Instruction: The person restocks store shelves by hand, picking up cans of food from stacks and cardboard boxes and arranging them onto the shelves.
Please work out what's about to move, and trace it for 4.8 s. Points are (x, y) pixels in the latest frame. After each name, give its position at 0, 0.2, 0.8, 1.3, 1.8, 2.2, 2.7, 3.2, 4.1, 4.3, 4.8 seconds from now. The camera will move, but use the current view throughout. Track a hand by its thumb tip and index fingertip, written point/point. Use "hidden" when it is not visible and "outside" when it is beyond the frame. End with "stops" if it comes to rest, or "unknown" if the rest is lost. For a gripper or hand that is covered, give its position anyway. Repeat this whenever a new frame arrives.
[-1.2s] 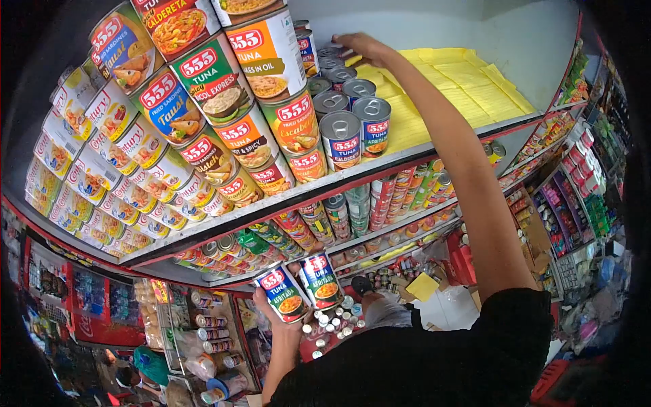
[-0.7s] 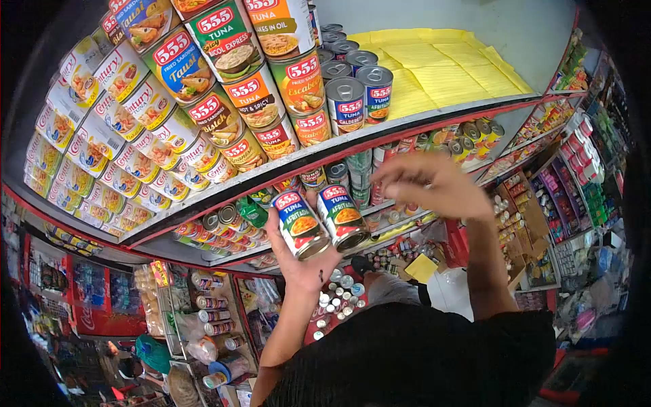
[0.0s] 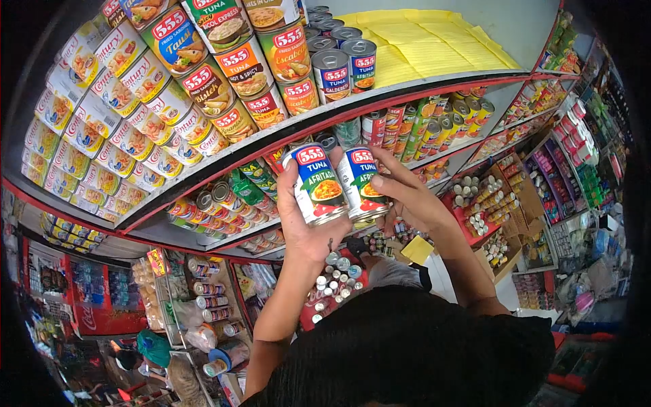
555 Tuna Afritada can: (363, 183) (362, 185) (365, 181) (370, 188) (378, 191) (380, 193) (381, 193) (408, 74) outside stops
555 Tuna Afritada can: (316, 184) (316, 183) (324, 196) (318, 204) (329, 207) (333, 204) (331, 204) (312, 201) (309, 187) (312, 184) (327, 180)
left hand: (283, 162)/(332, 151) (281, 161)/(335, 148) (290, 172)/(333, 161) (277, 183)/(338, 168) (285, 185)/(350, 166) (294, 179)/(350, 166) (298, 180)/(345, 169) (275, 177)/(342, 165) (275, 166)/(325, 161) (281, 162)/(330, 158) (294, 157)/(348, 153)
right hand: (374, 176)/(367, 152) (376, 179)/(366, 157) (376, 175)/(373, 141) (387, 164)/(372, 145) (392, 167)/(373, 157) (392, 164)/(376, 155) (385, 173)/(369, 149) (422, 51)/(413, 33) outside outside outside

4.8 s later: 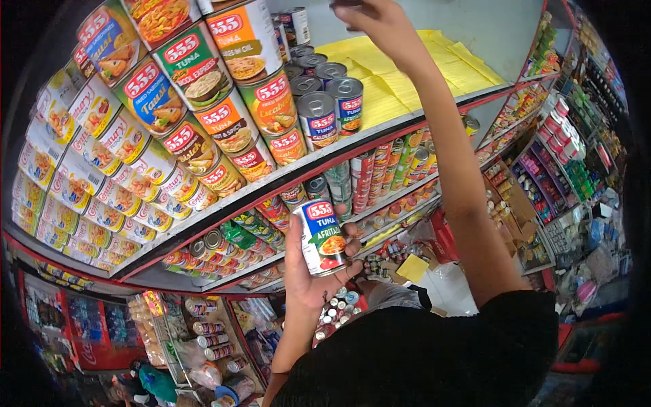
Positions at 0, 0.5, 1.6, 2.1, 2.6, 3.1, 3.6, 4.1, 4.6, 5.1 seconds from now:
555 Tuna Afritada can: (322, 237) (366, 246) (417, 288) (420, 295) (404, 277) (407, 166) (304, 18) (300, 30) (293, 43) (293, 43)
left hand: (286, 215)/(341, 207) (326, 207)/(393, 234) (364, 249)/(433, 262) (371, 296)/(416, 281) (362, 283)/(405, 274) (349, 277)/(388, 248) (321, 276)/(347, 255) (331, 249)/(350, 243) (326, 239)/(342, 231) (368, 266)/(355, 224)
right hand: (335, 17)/outside (386, 231)/(366, 201) (440, 275)/(419, 223) (445, 269)/(430, 234) (429, 258)/(417, 223) (425, 151)/(422, 103) (298, 28)/(309, 10) (296, 41)/(310, 26) (362, 163)/(355, 139) (358, 229)/(350, 201)

